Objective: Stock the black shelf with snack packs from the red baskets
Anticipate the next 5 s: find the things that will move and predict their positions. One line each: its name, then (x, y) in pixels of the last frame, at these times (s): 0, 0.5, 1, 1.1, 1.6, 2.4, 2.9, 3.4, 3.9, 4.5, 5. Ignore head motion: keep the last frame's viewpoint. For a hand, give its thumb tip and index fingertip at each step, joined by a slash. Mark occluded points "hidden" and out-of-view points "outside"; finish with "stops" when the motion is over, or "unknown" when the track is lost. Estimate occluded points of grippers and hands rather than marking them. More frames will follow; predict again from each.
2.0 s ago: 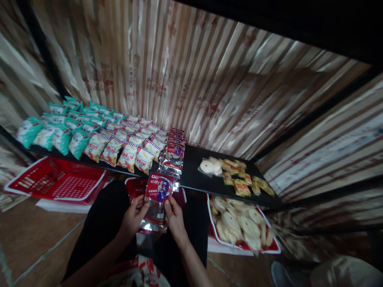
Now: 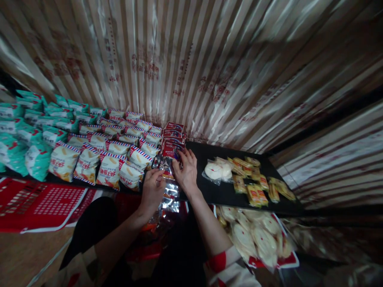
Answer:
red and silver foil snack pack: hidden hidden hidden hidden hidden hidden hidden hidden (155, 248) (153, 236) (157, 234)
right hand: (175, 159)/(178, 152) (159, 158)/(164, 148) (159, 157)/(163, 148) (159, 157)/(163, 148) (160, 157)/(164, 148) (169, 213)/(163, 211) (154, 261)/(154, 257) unknown

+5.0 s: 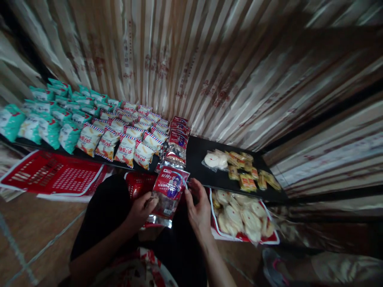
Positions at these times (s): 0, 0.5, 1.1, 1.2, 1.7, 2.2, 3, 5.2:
red and silver foil snack pack: (167, 195) (182, 186) (203, 179) (201, 179) (186, 148) (176, 141) (177, 141) (177, 135)
left hand: (158, 200)/(157, 205) (179, 194)/(179, 192) (175, 168)/(182, 161) (175, 164)/(183, 157) stops
right hand: (188, 191)/(193, 180) (195, 195)/(201, 182) (214, 176)/(216, 176) (212, 174)/(215, 174) (199, 142)/(202, 141) (185, 136)/(185, 134) (170, 133)/(172, 129) (162, 209)/(159, 206)

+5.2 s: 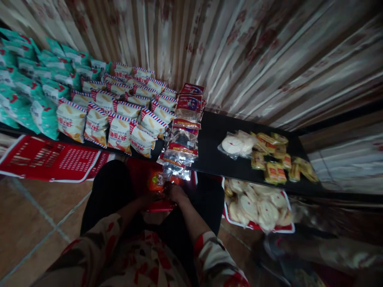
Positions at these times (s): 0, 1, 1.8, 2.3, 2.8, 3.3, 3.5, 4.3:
red and silver foil snack pack: hidden (170, 191) (162, 208) (191, 184) (197, 152) (191, 126) (189, 127) (188, 124)
right hand: (169, 195)/(166, 190) (157, 194)/(156, 201) (175, 227)/(171, 226) (207, 207)/(198, 196) (213, 156)/(220, 142) (204, 128)/(204, 119) (201, 129)/(202, 121) (211, 144)/(211, 135)

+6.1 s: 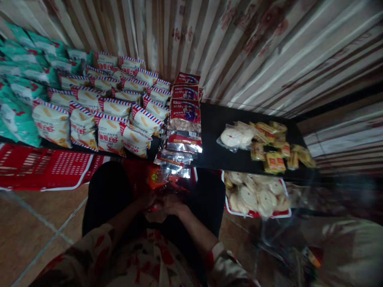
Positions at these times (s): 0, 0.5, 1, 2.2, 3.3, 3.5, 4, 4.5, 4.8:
red and silver foil snack pack: hidden hidden (160, 202) (196, 191) (192, 86) (191, 86) (189, 87) (188, 88) (186, 88)
right hand: (156, 206)/(156, 206) (163, 214)/(154, 210) (171, 213)/(170, 219) (211, 212)/(202, 187) (203, 83)/(202, 80) (199, 82)/(198, 81) (194, 88)/(194, 86) (199, 88)/(197, 87) (220, 113)/(219, 108)

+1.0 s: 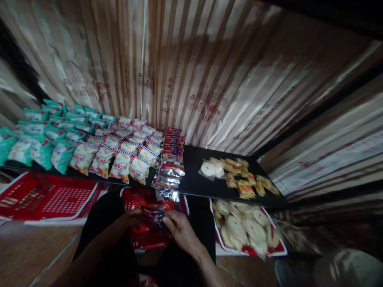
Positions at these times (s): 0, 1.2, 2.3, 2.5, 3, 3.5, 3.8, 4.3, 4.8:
red and silver foil snack pack: (154, 218) (178, 193) (176, 135) (175, 135) (175, 136) stops
left hand: (145, 220)/(149, 218) (170, 200)/(167, 190) (172, 139)/(174, 137) (171, 138)/(173, 137) (171, 140)/(172, 141) (171, 139)/(172, 138) (180, 153)/(184, 153) unknown
right hand: (163, 217)/(162, 227) (185, 199)/(182, 191) (182, 134)/(182, 132) (180, 133)/(180, 132) (178, 136)/(178, 135) (181, 136)/(179, 135) (194, 150)/(193, 148) (178, 208)/(173, 206) (166, 254)/(165, 248)

